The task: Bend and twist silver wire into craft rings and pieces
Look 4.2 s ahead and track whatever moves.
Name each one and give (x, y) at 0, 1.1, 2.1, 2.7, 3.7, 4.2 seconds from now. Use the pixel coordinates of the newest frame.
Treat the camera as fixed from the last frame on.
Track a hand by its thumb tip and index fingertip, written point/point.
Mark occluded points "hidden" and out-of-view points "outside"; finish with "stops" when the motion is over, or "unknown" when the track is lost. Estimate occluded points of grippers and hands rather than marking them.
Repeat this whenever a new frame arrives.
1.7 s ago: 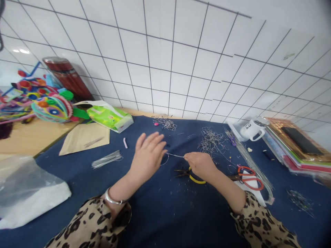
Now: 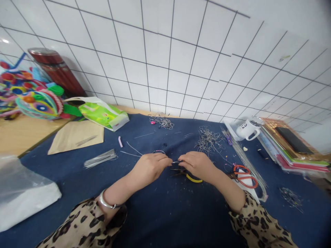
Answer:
long silver wire: (140, 156) (140, 165) (138, 165) stops
red-handled scissors: (241, 176) (241, 176) (241, 176) (240, 177) (242, 179) (258, 189)
left hand: (167, 164)/(173, 163) (172, 167)/(174, 168) stops
right hand: (181, 164)/(179, 161) (179, 166)/(178, 167) (183, 166)/(182, 164) (250, 184)/(242, 178) (247, 181)/(240, 171) (246, 182)/(240, 172)

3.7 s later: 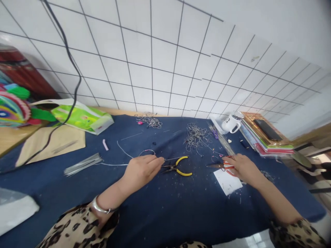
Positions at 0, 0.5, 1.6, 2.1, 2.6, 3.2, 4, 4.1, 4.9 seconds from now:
long silver wire: (124, 165) (124, 165) (125, 174) stops
long silver wire: (131, 157) (131, 158) (131, 165) (132, 166) (132, 166) (132, 166) (130, 167) (131, 166) (132, 165)
red-handled scissors: (226, 167) (237, 172) (183, 179) (182, 178) (182, 177) (183, 177) (183, 172) (183, 173) (234, 174)
left hand: (160, 164)/(164, 160) (160, 164)/(163, 160) (164, 168)/(165, 167) (164, 169)/(164, 170) (164, 168)/(163, 171) stops
right hand: (231, 168)/(225, 160) (228, 168)/(223, 160) (174, 178)/(174, 178) (174, 176)/(174, 177) (173, 176)/(175, 178) (176, 182)/(174, 177) (175, 179)/(174, 174) (175, 179)/(174, 174) (236, 174)/(230, 166)

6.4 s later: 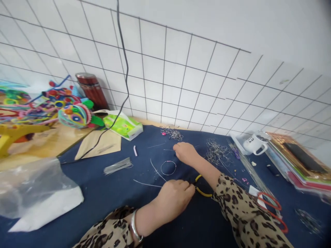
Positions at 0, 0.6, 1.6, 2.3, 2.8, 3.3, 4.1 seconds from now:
long silver wire: (158, 186) (152, 179) (162, 171) (173, 161) (180, 164) (177, 160) (168, 168)
long silver wire: (163, 179) (157, 171) (165, 165) (180, 156) (182, 162) stops
short silver wire offcut: (169, 150) (157, 149) stops
left hand: (190, 191)/(189, 195) (184, 180)/(183, 182) (189, 178)/(188, 179) (195, 173)/(194, 174) (185, 168)/(188, 167) (191, 178)/(192, 181) (192, 178)/(191, 178)
right hand: (178, 151)/(176, 150) (185, 160)/(182, 161) (195, 178)/(193, 179) (199, 174)/(198, 177) (199, 175)/(198, 176) (201, 175)/(199, 177) (197, 181)/(194, 181)

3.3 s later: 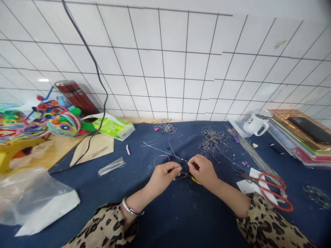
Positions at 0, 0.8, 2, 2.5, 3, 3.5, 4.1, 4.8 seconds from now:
long silver wire: (165, 152) (154, 161) (146, 146) (145, 146) (151, 148) (153, 150) (154, 150) (158, 148)
yellow-handled pliers: (190, 176) (190, 176) (186, 180) (187, 165) stops
left hand: (181, 168)/(183, 171) (180, 169)/(180, 169) (166, 154)/(167, 156) (164, 154)/(164, 155) (167, 158)/(167, 159) (169, 159)/(168, 160) (169, 160)/(169, 161) (170, 159)/(170, 157)
right hand: (192, 164)/(191, 167) (187, 170)/(185, 171) (197, 185)/(190, 177) (186, 170)/(187, 165) (185, 172)/(188, 164) stops

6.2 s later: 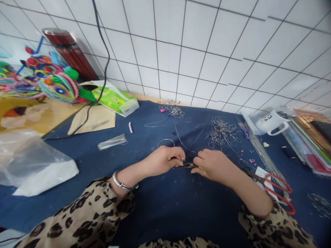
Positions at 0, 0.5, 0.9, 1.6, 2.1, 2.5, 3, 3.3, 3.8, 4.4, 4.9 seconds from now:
long silver wire: (181, 163) (178, 154) (176, 145) (155, 131) (155, 134) (156, 135) (156, 135) (156, 137) (157, 138) (172, 126) (203, 140)
yellow-handled pliers: (194, 166) (196, 168) (197, 154) (194, 157) (194, 158) (194, 158) (193, 158) (193, 159) (194, 159) (190, 167) (193, 169)
left hand: (181, 162)/(185, 163) (185, 166)/(191, 169) (179, 146)/(178, 147) (179, 147)/(178, 146) (180, 149)/(179, 148) (180, 150)/(180, 149) (180, 149)/(180, 149) (181, 150)/(181, 151) (181, 150)/(180, 151) (176, 140)/(178, 138) (185, 163)/(190, 165)
right hand: (193, 171)/(201, 167) (195, 173)/(202, 169) (194, 159)/(197, 154) (191, 162)/(195, 158) (191, 163)/(196, 159) (192, 163)/(196, 160) (192, 163)/(196, 160) (191, 163)/(196, 160) (192, 163)/(196, 161) (189, 174)/(192, 165) (218, 148)/(218, 139)

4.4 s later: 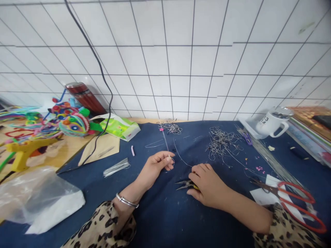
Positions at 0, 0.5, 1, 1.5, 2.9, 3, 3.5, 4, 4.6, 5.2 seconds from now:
long silver wire: (167, 144) (197, 154) (196, 161) (190, 158) (175, 138) (176, 138) (175, 137) stops
left hand: (171, 157)/(174, 155) (181, 181)/(187, 182) (176, 173)/(183, 174) (169, 167)/(176, 164) (161, 162)/(171, 159) (159, 163)/(171, 161) (165, 162)/(173, 160) (168, 163)/(175, 161) (168, 165)/(177, 160) (163, 163)/(173, 157)
right hand: (189, 192)/(192, 181) (212, 160)/(209, 151) (220, 153)/(213, 147) (217, 155)/(212, 152) (187, 157)/(187, 155) (187, 157)/(187, 155) (186, 158)/(186, 157) (184, 159)/(184, 158) (190, 151)/(189, 150) (195, 154)/(194, 152)

